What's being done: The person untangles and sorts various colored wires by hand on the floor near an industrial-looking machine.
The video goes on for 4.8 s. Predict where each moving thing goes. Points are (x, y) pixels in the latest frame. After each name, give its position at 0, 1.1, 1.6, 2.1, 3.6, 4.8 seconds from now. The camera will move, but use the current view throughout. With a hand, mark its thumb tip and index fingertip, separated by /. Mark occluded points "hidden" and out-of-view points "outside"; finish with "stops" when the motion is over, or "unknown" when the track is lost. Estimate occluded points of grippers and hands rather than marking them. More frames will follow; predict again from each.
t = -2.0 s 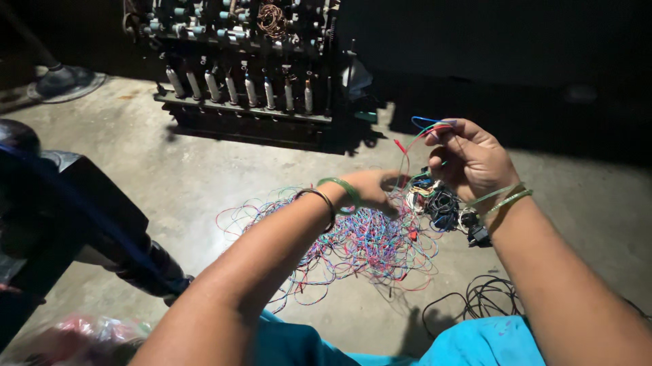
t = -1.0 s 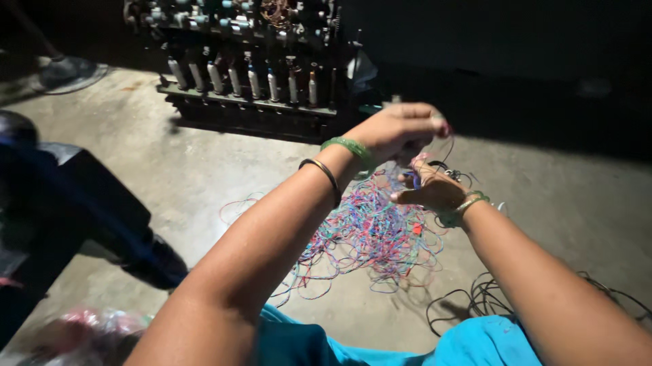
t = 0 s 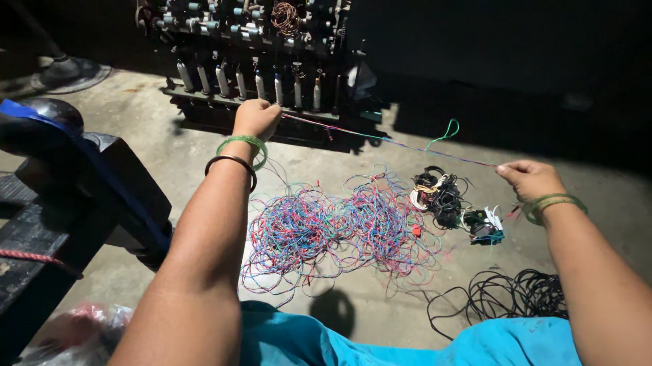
multicolored wire string: (387, 140) (408, 157) (398, 155) (393, 135) (367, 144) (385, 169)
left hand: (277, 107)/(273, 117) (411, 163)/(409, 155) (373, 128)/(368, 141) (339, 114)/(339, 124) (293, 97)/(294, 106) (349, 154)/(342, 152)
right hand: (497, 169)/(499, 171) (422, 153)/(417, 157) (423, 183)/(417, 182) (450, 152)/(443, 154) (454, 193)/(448, 194) (427, 185)/(425, 192)

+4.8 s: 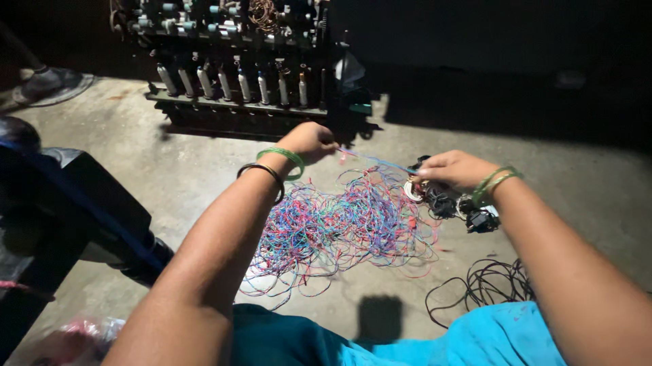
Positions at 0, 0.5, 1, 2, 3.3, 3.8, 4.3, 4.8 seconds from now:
multicolored wire string: (377, 162) (370, 161) (386, 161) (366, 139) (333, 140) (401, 159) (373, 139) (360, 150)
left hand: (339, 148)/(333, 147) (302, 123)/(294, 121) (381, 158)/(374, 160) (312, 106)/(305, 111) (240, 103)/(233, 107) (404, 168)/(402, 159) (305, 124)/(305, 132) (279, 154)/(277, 145)
right hand: (420, 175)/(419, 182) (428, 162)/(430, 166) (395, 160)/(394, 164) (439, 169)/(433, 174) (447, 177)/(442, 182) (409, 156)/(404, 162) (452, 158)/(444, 167) (459, 146)/(456, 155)

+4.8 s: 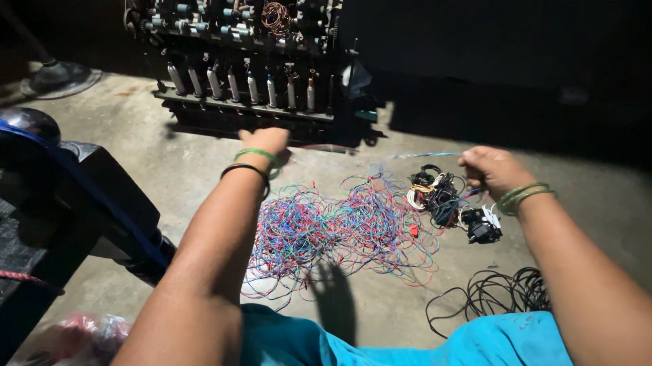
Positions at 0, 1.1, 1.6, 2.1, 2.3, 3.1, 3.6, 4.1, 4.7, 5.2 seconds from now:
multicolored wire string: (367, 155) (380, 147) (406, 163) (370, 152) (350, 143) (398, 170) (366, 140) (390, 181) (372, 155) (373, 135)
left hand: (286, 155)/(284, 146) (306, 148)/(302, 152) (405, 161)/(405, 155) (291, 126)/(288, 129) (248, 112)/(249, 115) (389, 169)/(385, 168) (268, 108)/(263, 113) (367, 149)/(361, 142) (322, 138)/(312, 137) (295, 104)/(286, 115)
right hand: (465, 154)/(462, 163) (460, 152)/(455, 158) (409, 162)/(404, 167) (443, 181)/(446, 190) (448, 181)/(448, 188) (413, 175)/(410, 175) (463, 177)/(457, 180) (410, 181)/(410, 183) (434, 181)/(426, 184) (461, 174)/(455, 176)

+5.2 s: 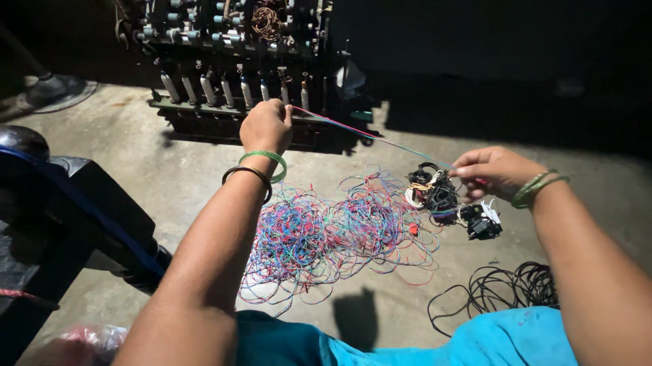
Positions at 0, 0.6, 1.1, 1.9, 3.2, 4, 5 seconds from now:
multicolored wire string: (369, 135) (388, 174) (365, 154) (355, 163) (359, 131) (381, 153) (393, 173)
left hand: (291, 107)/(282, 118) (378, 154)/(376, 149) (309, 137)/(302, 138) (259, 134)/(254, 135) (271, 112)/(266, 117) (360, 150)/(359, 145) (390, 170)/(385, 172)
right hand: (458, 172)/(453, 174) (404, 171)/(403, 176) (432, 178)/(431, 184) (450, 183)/(449, 191) (445, 154)/(444, 157) (397, 172)/(400, 176) (401, 174)/(401, 180)

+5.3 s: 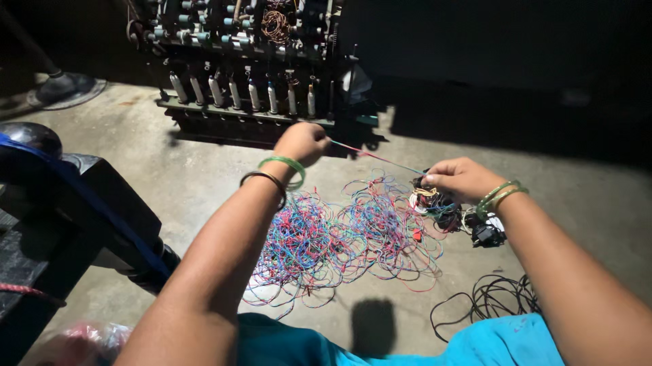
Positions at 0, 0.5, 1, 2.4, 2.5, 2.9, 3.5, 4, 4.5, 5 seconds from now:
multicolored wire string: (375, 157) (347, 155) (390, 175) (402, 179) (391, 180) (386, 173) (370, 155) (356, 165) (394, 177) (384, 166)
left hand: (330, 141)/(323, 141) (250, 125)/(245, 126) (383, 166)/(380, 176) (398, 178)/(396, 179) (380, 175)/(377, 182) (362, 158)/(360, 161) (309, 134)/(305, 135) (278, 136)/(269, 137) (380, 165)/(378, 155) (360, 159)/(356, 158)
right hand: (427, 181)/(424, 188) (450, 175)/(448, 183) (402, 178)/(400, 186) (407, 183)/(404, 192) (406, 192)/(404, 198) (412, 194)/(412, 201) (434, 179)/(431, 185) (435, 180)/(437, 183) (411, 168)/(410, 174) (408, 173)/(404, 178)

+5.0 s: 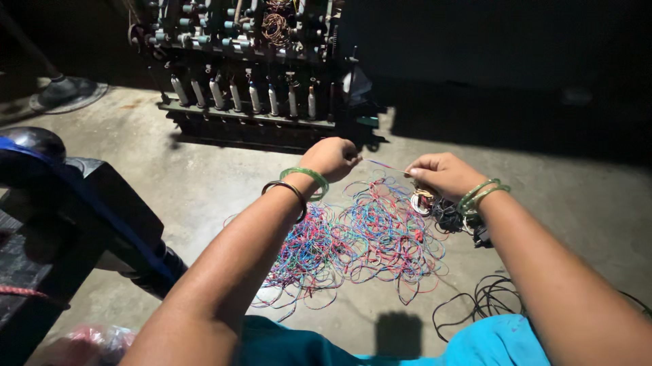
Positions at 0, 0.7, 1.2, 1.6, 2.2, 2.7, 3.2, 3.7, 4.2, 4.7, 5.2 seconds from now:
multicolored wire string: (384, 166) (367, 167) (383, 171) (355, 149) (394, 174) (387, 165) (364, 152) (397, 180) (390, 163) (366, 148) (395, 181)
left hand: (360, 159)/(357, 158) (304, 136)/(294, 135) (354, 164)/(357, 164) (270, 125)/(271, 126) (358, 147)/(354, 149) (368, 161)/(371, 153) (290, 129)/(287, 131) (396, 179)/(389, 178) (354, 149)/(354, 145) (301, 111)/(299, 119) (385, 179)/(377, 165)
right hand: (408, 172)/(405, 178) (431, 179)/(433, 184) (406, 180)/(408, 184) (431, 180)/(431, 187) (415, 174)/(416, 174) (407, 178)/(404, 181) (438, 179)/(438, 186) (403, 181)/(405, 182) (418, 189)/(417, 193) (434, 194)/(433, 194) (406, 185)/(407, 183)

